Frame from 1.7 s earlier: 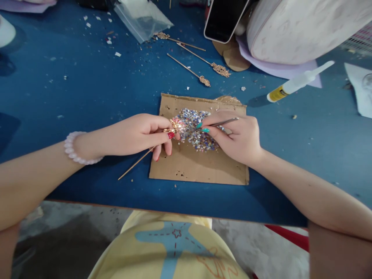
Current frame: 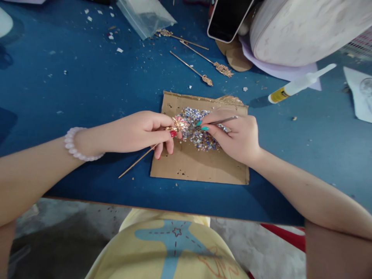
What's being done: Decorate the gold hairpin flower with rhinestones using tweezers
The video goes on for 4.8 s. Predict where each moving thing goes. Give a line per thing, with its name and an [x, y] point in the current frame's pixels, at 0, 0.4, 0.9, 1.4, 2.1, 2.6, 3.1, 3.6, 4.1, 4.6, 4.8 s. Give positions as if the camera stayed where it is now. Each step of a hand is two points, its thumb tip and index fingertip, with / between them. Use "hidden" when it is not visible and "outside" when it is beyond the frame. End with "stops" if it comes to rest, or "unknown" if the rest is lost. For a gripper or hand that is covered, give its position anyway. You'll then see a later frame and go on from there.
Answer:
metal tweezers: [216, 122] [216, 124] [217, 125] [217, 123] [216, 124] [216, 124] [216, 124] [220, 137] [217, 142] stops
right hand: [202, 122]/[196, 131] [200, 122]/[196, 132] [202, 123]/[196, 135] [202, 123]/[197, 132] [202, 123]/[195, 132] [202, 123]/[197, 135] [201, 123]/[196, 134] [200, 136]/[199, 149] [198, 143]/[198, 152] [199, 146]/[198, 154] [198, 146]/[199, 154]

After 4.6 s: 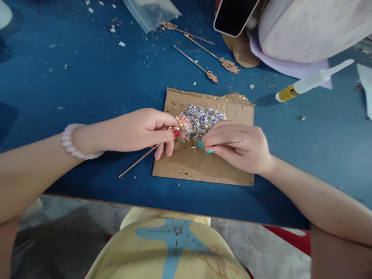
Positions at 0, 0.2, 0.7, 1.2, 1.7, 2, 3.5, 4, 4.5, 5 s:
gold hairpin with pink flower: [180, 124] [180, 124] [180, 126] [180, 126] [180, 127] [181, 139] [181, 140] [182, 140] [184, 152] [184, 153]
metal tweezers: [221, 144] [223, 144] [227, 149] [227, 148] [228, 149] [228, 148] [226, 152] [230, 150] [245, 153] [234, 157]
left hand: [175, 137]/[174, 146] [176, 139]/[176, 146] [175, 139]/[175, 146] [174, 140]/[172, 147] [176, 142]/[173, 148] [174, 153]/[170, 158] [173, 155]/[168, 160] [173, 155]/[168, 161] [174, 167]/[163, 176] [174, 166]/[167, 175]
right hand: [202, 146]/[202, 154] [202, 146]/[202, 154] [207, 150]/[208, 158] [208, 151]/[207, 157] [208, 153]/[209, 158] [208, 153]/[209, 157] [207, 156]/[206, 159] [209, 155]/[208, 159] [220, 160]/[209, 163] [209, 162]/[202, 164]

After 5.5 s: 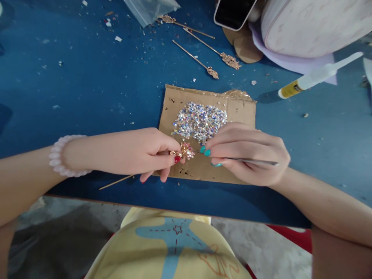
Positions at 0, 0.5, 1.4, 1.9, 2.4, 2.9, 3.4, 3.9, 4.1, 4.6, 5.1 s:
metal tweezers: [237, 159] [235, 161] [235, 163] [244, 146] [236, 125] [233, 124] [267, 144] [258, 145] [257, 146] [256, 144] [256, 148]
left hand: [174, 166]/[167, 174] [174, 165]/[167, 175] [174, 165]/[168, 173] [170, 169]/[157, 176] [170, 170]/[155, 175] [170, 170]/[159, 170] [170, 171]/[159, 171] [171, 169]/[160, 170] [171, 168]/[159, 171] [171, 168]/[155, 173] [169, 169]/[154, 175]
right hand: [209, 164]/[204, 165] [208, 164]/[204, 166] [205, 166]/[205, 168] [217, 154]/[208, 153] [211, 130]/[205, 132] [218, 128]/[212, 130] [243, 145]/[239, 145] [240, 145]/[234, 150] [238, 145]/[233, 151] stops

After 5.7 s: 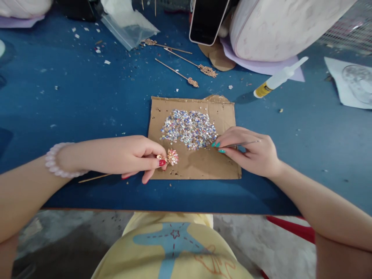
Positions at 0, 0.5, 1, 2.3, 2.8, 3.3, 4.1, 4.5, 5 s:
metal tweezers: [234, 145] [234, 145] [232, 155] [229, 147] [229, 148] [230, 150] [230, 149] [229, 151] [228, 157]
right hand: [218, 144]/[215, 151] [218, 146]/[214, 152] [217, 151]/[211, 159] [213, 148]/[208, 154] [213, 149]/[209, 156] [214, 149]/[210, 156] [213, 150]/[210, 158] [212, 151]/[210, 159] [213, 155]/[209, 161]

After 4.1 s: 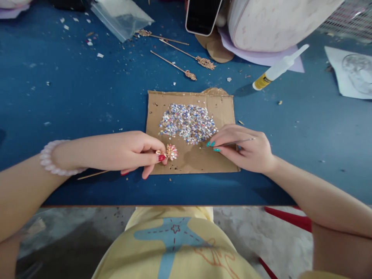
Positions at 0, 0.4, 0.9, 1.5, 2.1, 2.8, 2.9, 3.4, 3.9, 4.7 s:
metal tweezers: [229, 143] [229, 144] [228, 150] [228, 147] [228, 145] [229, 150] [228, 157] [228, 145] [228, 142] [229, 136]
right hand: [213, 144]/[210, 152] [212, 145]/[210, 153] [212, 149]/[208, 155] [212, 147]/[207, 153] [211, 146]/[207, 153] [213, 148]/[209, 155] [213, 153]/[209, 158] [211, 147]/[207, 154] [210, 145]/[207, 151] [208, 142]/[206, 146]

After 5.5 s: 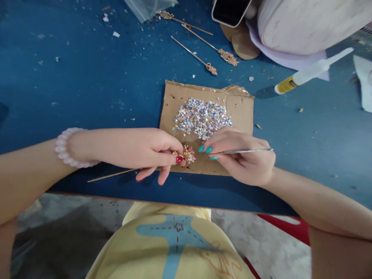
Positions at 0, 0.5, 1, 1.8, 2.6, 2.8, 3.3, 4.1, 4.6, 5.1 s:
metal tweezers: [234, 152] [232, 154] [231, 153] [230, 152] [229, 154] [238, 150] [238, 120] [242, 94] [240, 94] [225, 119]
right hand: [204, 153]/[201, 159] [203, 154]/[201, 161] [204, 154]/[202, 161] [202, 154]/[200, 160] [203, 155]/[199, 161] [208, 152]/[205, 158] [216, 121]/[211, 124] [228, 98]/[227, 96] [226, 99]/[224, 98] [214, 118]/[208, 123]

